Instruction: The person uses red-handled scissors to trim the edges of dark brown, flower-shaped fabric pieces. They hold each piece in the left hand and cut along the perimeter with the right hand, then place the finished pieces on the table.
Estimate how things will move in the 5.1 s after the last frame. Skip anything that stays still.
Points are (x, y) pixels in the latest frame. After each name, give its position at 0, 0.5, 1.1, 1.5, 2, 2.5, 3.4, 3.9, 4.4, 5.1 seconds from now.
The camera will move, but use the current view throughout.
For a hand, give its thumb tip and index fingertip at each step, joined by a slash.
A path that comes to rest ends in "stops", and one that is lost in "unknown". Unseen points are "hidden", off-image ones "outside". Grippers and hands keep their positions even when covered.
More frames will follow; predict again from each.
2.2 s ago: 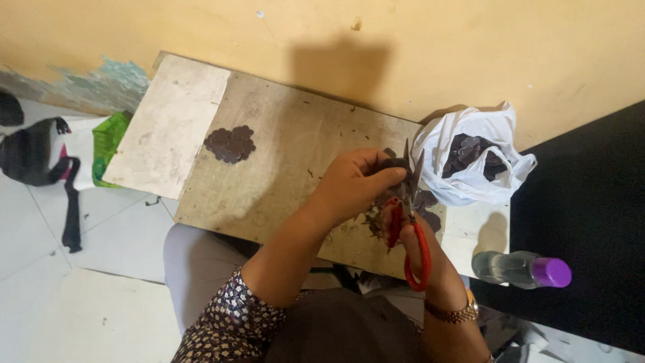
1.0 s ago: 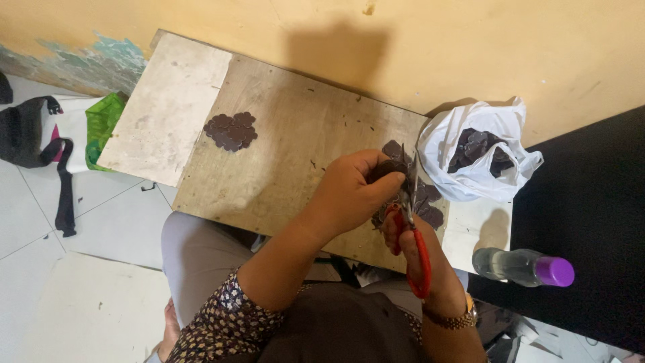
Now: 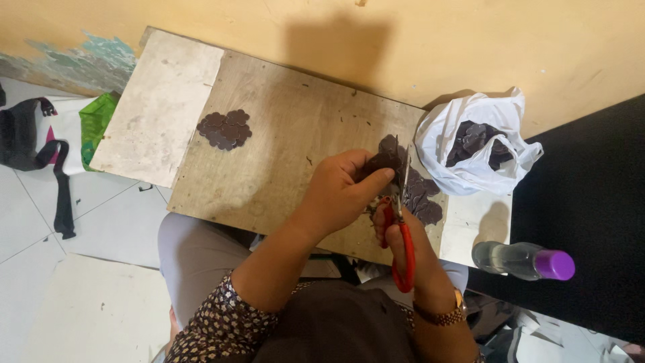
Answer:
red-handled scissors: (399, 216) (402, 220) (402, 222) (401, 220) (395, 220) (396, 220) (393, 222) (392, 222) stops
dark brown flower-shaped fabric piece: (383, 169) (383, 172) (379, 170) (380, 167) (377, 169) (376, 169) (374, 172) (370, 175) (377, 178) (374, 184)
left hand: (388, 174)/(386, 178) (389, 178)/(387, 181) (383, 178)/(382, 180) (384, 173)/(383, 178) (379, 175)/(377, 178) (380, 176)/(379, 181) (376, 181)/(363, 189) (375, 183)/(368, 186) (377, 180)/(376, 173) (376, 194)/(373, 187)
right hand: (393, 226)/(376, 224) (398, 227)/(382, 230) (395, 228)/(384, 234) (395, 226)/(380, 229) (385, 230)/(376, 231) (391, 231)/(378, 234) (387, 233)/(374, 233) (387, 234)/(377, 239) (391, 241)/(370, 231) (388, 246)/(374, 238)

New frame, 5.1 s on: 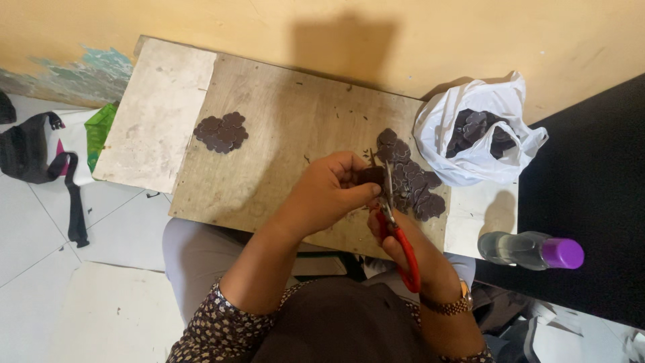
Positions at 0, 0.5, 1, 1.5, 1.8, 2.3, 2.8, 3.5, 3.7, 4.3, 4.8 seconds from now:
red-handled scissors: (391, 222) (394, 223) (395, 222) (394, 223) (395, 223) (397, 221) stops
dark brown flower-shaped fabric piece: (372, 179) (378, 182) (380, 182) (379, 181) (379, 180) (383, 178) (396, 186) (392, 189) (392, 188) (387, 184) (385, 182)
left hand: (374, 190)/(371, 182) (381, 188)/(377, 185) (383, 190)/(379, 184) (379, 189)/(378, 183) (378, 186)/(379, 181) (383, 185)/(384, 179) (397, 190)/(396, 187) (394, 191)/(392, 189) (393, 191)/(389, 187) (387, 188)/(385, 182) (385, 182)/(389, 179)
right hand: (388, 241)/(375, 234) (394, 244)/(368, 224) (401, 246)/(367, 226) (400, 249)/(365, 219) (395, 245)/(368, 228) (399, 240)/(369, 225) (408, 244)/(373, 221) (403, 245)/(372, 217) (403, 239)/(374, 220) (398, 231)/(379, 230) (398, 228)/(385, 233)

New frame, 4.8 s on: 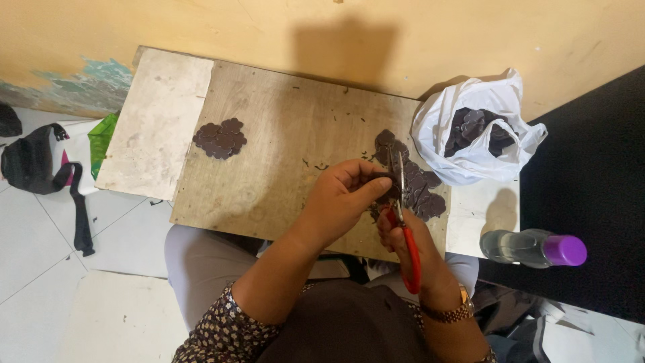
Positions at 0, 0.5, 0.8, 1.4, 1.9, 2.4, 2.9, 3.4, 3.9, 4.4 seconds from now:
dark brown flower-shaped fabric piece: (384, 184) (380, 182) (374, 181) (370, 184) (368, 185) (366, 185) (374, 174) (373, 175) (370, 176) (378, 170)
left hand: (383, 183)/(387, 180) (384, 181)/(386, 178) (382, 184)/(382, 183) (378, 189)/(378, 190) (380, 189)/(381, 191) (376, 191)/(374, 192) (377, 179)/(379, 174) (377, 181)/(376, 177) (377, 183)/(374, 180) (380, 177)/(382, 178)
right hand: (397, 229)/(385, 234) (396, 229)/(384, 237) (394, 236)/(371, 212) (394, 242)/(366, 221) (394, 240)/(369, 229) (390, 236)/(386, 245) (389, 227)/(382, 236) (390, 232)/(379, 235) (391, 231)/(379, 236) (392, 225)/(375, 230)

